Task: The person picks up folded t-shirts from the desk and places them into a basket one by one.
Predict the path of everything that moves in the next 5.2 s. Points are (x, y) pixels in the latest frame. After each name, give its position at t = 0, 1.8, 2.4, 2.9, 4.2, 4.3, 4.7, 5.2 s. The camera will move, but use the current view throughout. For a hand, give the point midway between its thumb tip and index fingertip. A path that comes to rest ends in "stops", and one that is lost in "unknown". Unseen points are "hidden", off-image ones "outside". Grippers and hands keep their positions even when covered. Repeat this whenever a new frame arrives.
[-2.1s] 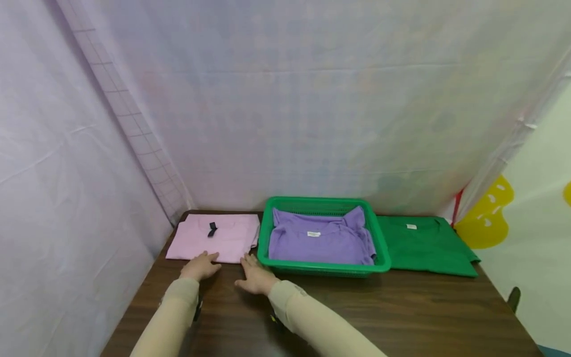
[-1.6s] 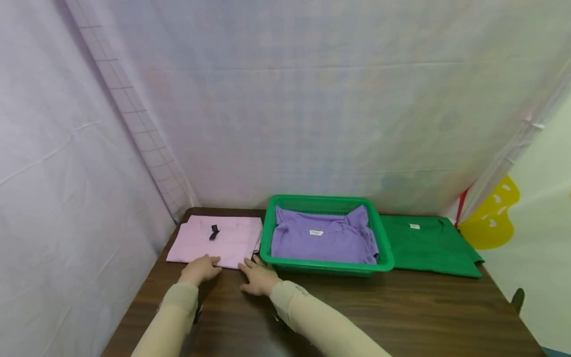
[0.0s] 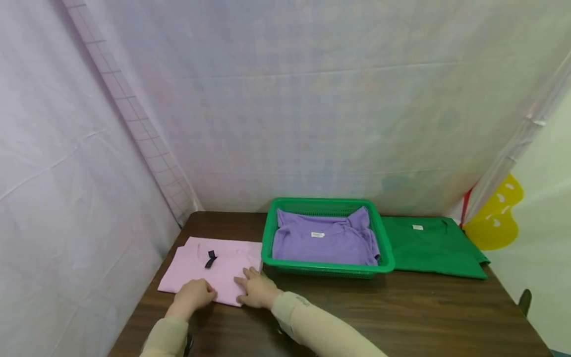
folded pink t-shirt: (213, 270) (215, 284) (215, 292) (219, 300) (227, 308) (227, 307) (231, 308) (241, 312)
right hand: (245, 285) (242, 307) (244, 320) (248, 328) (252, 330) (252, 331) (258, 333) (270, 334)

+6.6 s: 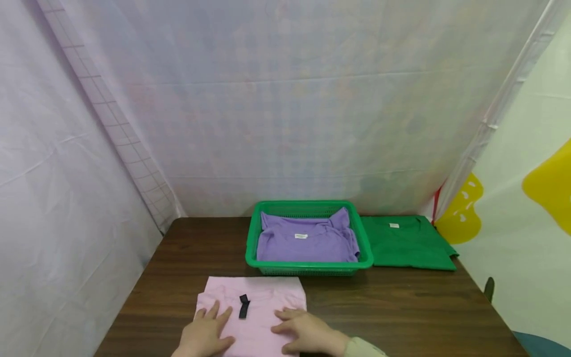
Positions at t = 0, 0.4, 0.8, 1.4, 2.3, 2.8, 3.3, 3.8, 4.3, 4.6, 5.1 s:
folded pink t-shirt: (252, 317) (260, 318) (267, 319) (277, 319) (296, 319) (305, 320) stops
left hand: (242, 320) (249, 323) (255, 324) (266, 324) (285, 326) (293, 328) (297, 329) (285, 314) (264, 292) (262, 295) (268, 300)
right hand: (286, 334) (295, 335) (303, 335) (312, 331) (331, 329) (341, 330) (345, 330) (354, 304) (366, 304) (364, 309) (360, 311)

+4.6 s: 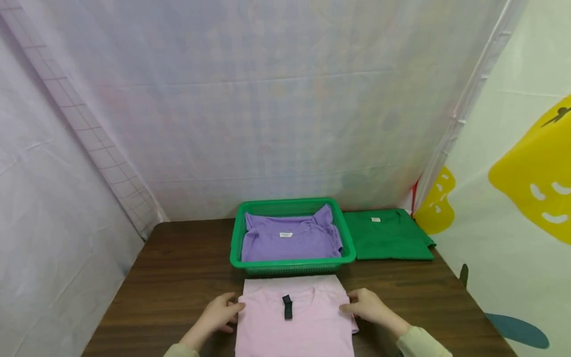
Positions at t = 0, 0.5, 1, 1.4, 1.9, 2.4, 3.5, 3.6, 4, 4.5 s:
folded pink t-shirt: (294, 318) (294, 318) (295, 318) (295, 319) (297, 320) (295, 319) (295, 316) (295, 315) (296, 310) (296, 298)
left hand: (249, 296) (255, 300) (260, 303) (259, 305) (261, 304) (258, 303) (255, 297) (255, 296) (255, 291) (254, 279)
right hand: (348, 302) (345, 305) (343, 305) (344, 302) (346, 301) (346, 300) (350, 295) (350, 294) (352, 289) (352, 280)

